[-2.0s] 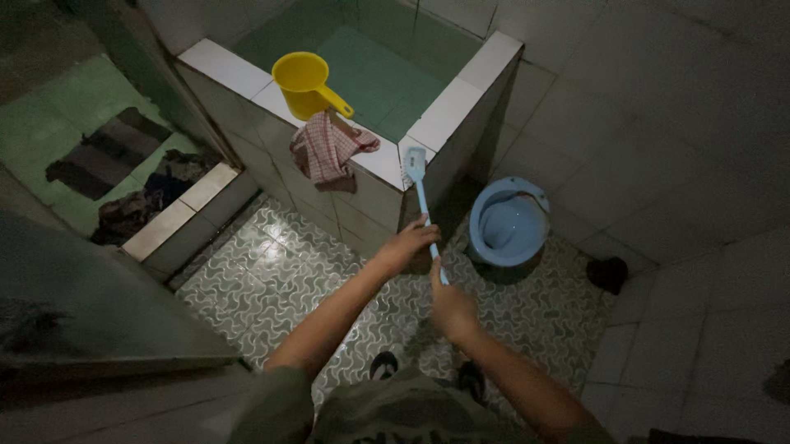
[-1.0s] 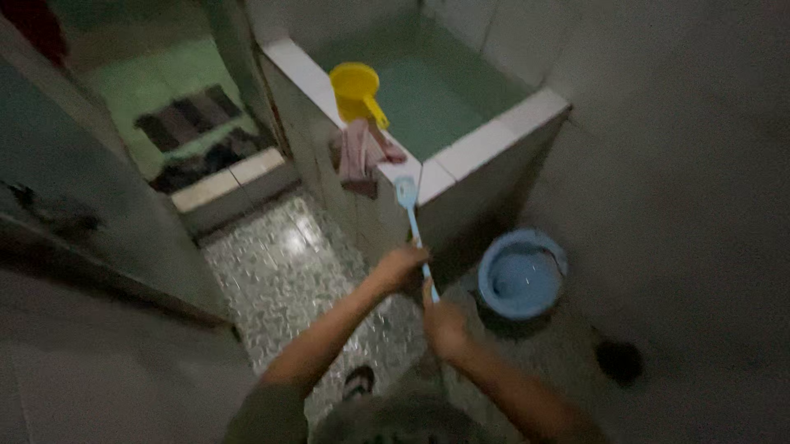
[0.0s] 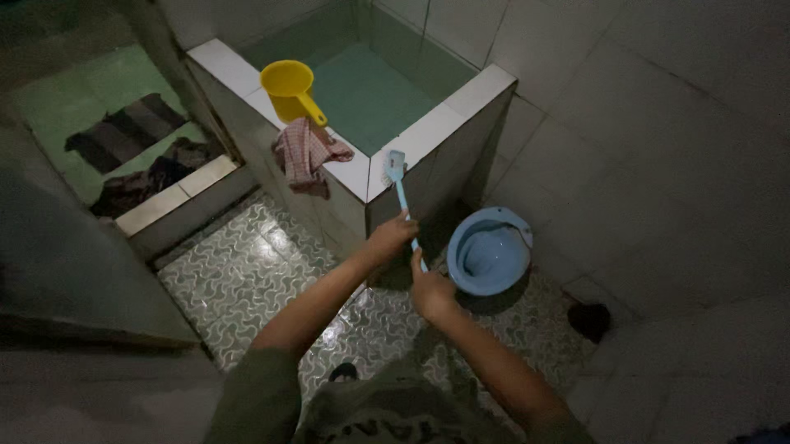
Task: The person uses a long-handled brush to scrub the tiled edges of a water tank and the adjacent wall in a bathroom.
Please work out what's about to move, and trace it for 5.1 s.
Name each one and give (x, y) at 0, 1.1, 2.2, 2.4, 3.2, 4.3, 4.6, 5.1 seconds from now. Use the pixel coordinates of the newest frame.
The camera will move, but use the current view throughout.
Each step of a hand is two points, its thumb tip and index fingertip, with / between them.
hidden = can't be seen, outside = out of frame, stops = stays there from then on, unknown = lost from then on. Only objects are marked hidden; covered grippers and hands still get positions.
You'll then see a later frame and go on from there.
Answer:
light blue long-handled scrub brush: (406, 213) (411, 200) (402, 211) (401, 196) (397, 209) (342, 319) (211, 357) (90, 398)
left hand: (410, 237)/(411, 235) (412, 226)/(421, 220) (413, 238)/(408, 230) (420, 227)/(403, 215) (406, 240)/(401, 232) (348, 327)/(346, 323) (253, 362)/(251, 355) (100, 395)/(118, 385)
right hand: (425, 294)/(426, 255) (423, 277)/(425, 236) (415, 269)/(408, 239) (412, 263)/(419, 225) (419, 285)/(416, 244) (405, 331)/(376, 310) (303, 377)/(297, 366) (217, 410)/(222, 404)

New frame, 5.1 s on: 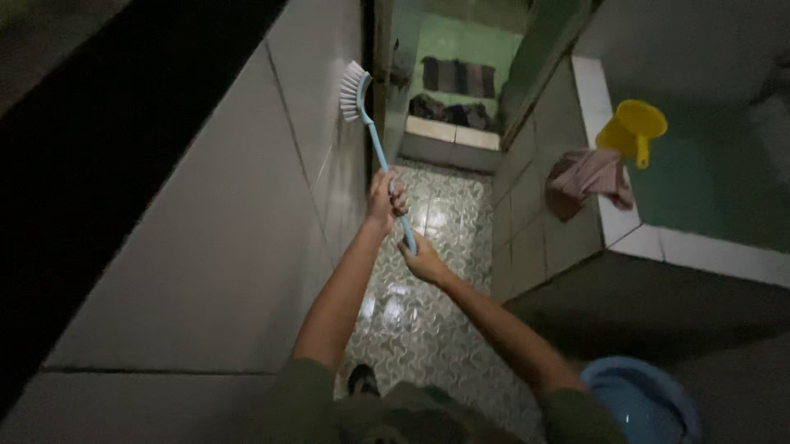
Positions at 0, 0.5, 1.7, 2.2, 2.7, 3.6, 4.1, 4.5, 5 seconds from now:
light blue long-handled scrub brush: (384, 164) (384, 175) (400, 180) (391, 193) (381, 219) (587, 258) (669, 267) (667, 267) (723, 289)
left hand: (394, 166)/(401, 172) (401, 185)/(399, 200) (418, 179)/(412, 198) (410, 196)/(405, 214) (397, 220)/(390, 241) (587, 256)/(584, 261) (643, 307)/(667, 292) (648, 289)/(658, 286) (695, 304)/(708, 305)
right hand: (403, 241)/(406, 242) (415, 244)/(423, 249) (446, 239)/(446, 241) (433, 265)/(437, 268) (410, 293)/(420, 299) (607, 335)/(613, 322) (656, 333)/(675, 325) (651, 318)/(673, 310) (663, 311)/(680, 313)

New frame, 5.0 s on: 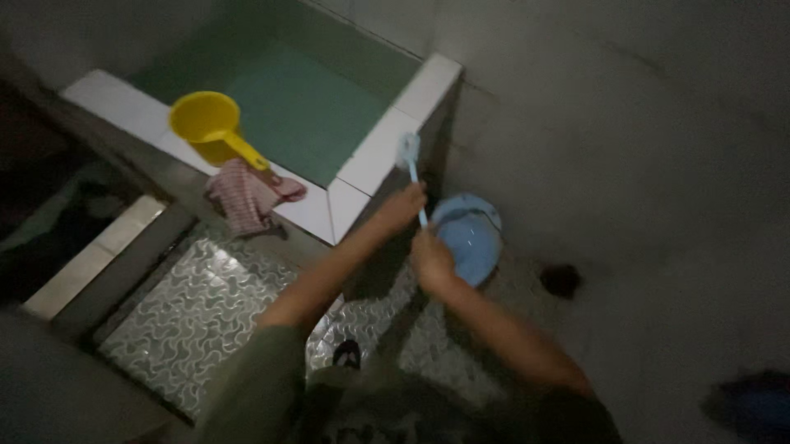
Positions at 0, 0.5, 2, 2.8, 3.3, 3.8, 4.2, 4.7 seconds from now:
light blue long-handled scrub brush: (416, 183) (434, 162) (423, 219) (422, 227) (374, 246) (381, 225) (390, 195) (420, 139)
left hand: (419, 206)/(424, 196) (433, 190)/(442, 177) (424, 243)/(433, 231) (433, 242)/(438, 226) (387, 263)/(392, 251) (399, 260)/(398, 239) (419, 226)/(406, 211) (439, 172)/(428, 152)
right hand: (416, 247)/(422, 233) (446, 223)/(451, 213) (430, 274)/(434, 253) (466, 277)/(460, 262) (421, 296)/(417, 273) (416, 277)/(419, 263) (421, 244)/(425, 229) (443, 199)/(449, 176)

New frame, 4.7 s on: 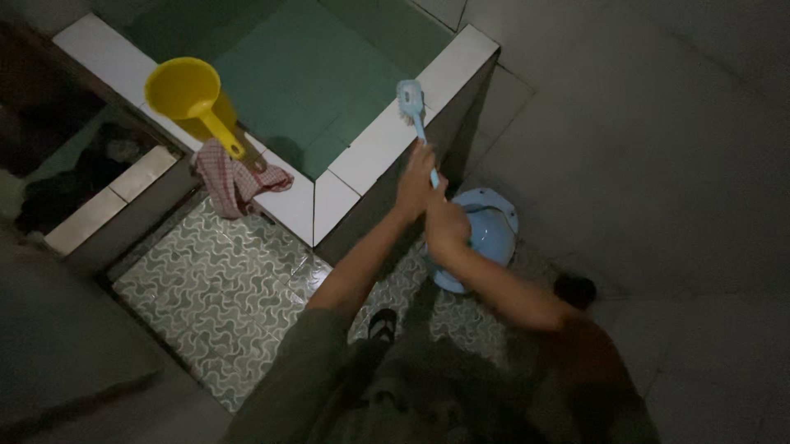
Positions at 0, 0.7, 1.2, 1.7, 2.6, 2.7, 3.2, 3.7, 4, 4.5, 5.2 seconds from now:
light blue long-handled scrub brush: (422, 137) (443, 103) (396, 183) (442, 134) (437, 154) (446, 134) (388, 196) (421, 162) (418, 158) (369, 202) (366, 209)
left hand: (440, 175)/(430, 151) (458, 139)/(459, 114) (426, 199)/(421, 187) (458, 158)/(460, 138) (446, 162)/(456, 141) (456, 148)/(464, 131) (408, 202)/(410, 190) (434, 171)/(440, 156) (432, 171)/(437, 156) (387, 206)/(388, 196) (386, 212)/(385, 203)
right hand: (438, 209)/(449, 183) (483, 149)/(483, 139) (496, 199)/(461, 178) (501, 177)/(491, 152) (505, 203)/(487, 169) (512, 188)/(498, 154) (488, 212)/(453, 192) (498, 209)/(478, 176) (502, 198)/(478, 167) (468, 220)/(434, 197) (472, 210)/(432, 197)

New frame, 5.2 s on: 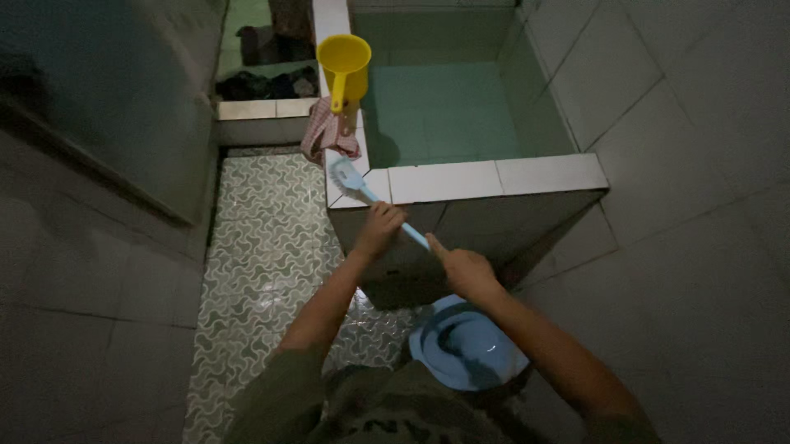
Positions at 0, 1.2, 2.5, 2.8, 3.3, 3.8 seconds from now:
light blue long-handled scrub brush: (383, 207) (397, 202) (480, 189) (436, 182) (394, 199) (471, 211)
left hand: (398, 225)/(403, 218) (411, 227)/(415, 217) (479, 214)/(483, 203) (440, 203)/(445, 192) (400, 218)/(402, 210) (473, 236)/(473, 226)
right hand: (454, 269)/(433, 235) (443, 271)/(440, 239) (498, 259)/(505, 230) (459, 245)/(462, 217) (434, 257)/(431, 230) (489, 279)/(494, 251)

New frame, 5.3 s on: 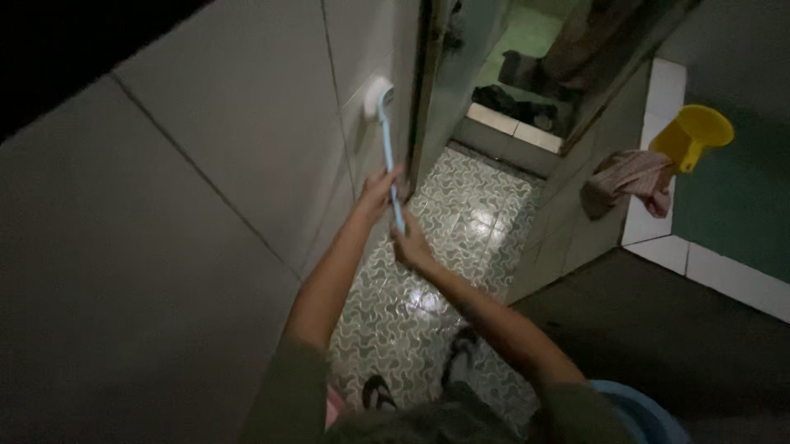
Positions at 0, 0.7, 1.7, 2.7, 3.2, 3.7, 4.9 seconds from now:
light blue long-handled scrub brush: (389, 160) (410, 125) (403, 168) (594, 269) (727, 309) outside outside
left hand: (397, 171)/(401, 175) (429, 150)/(432, 157) (417, 190)/(416, 195) (592, 278)/(593, 278) (705, 343)/(732, 330) (780, 370)/outside outside
right hand: (393, 226)/(396, 204) (441, 208)/(439, 195) (432, 235)/(430, 228) (598, 351)/(606, 328) (722, 390)/(737, 361) outside outside

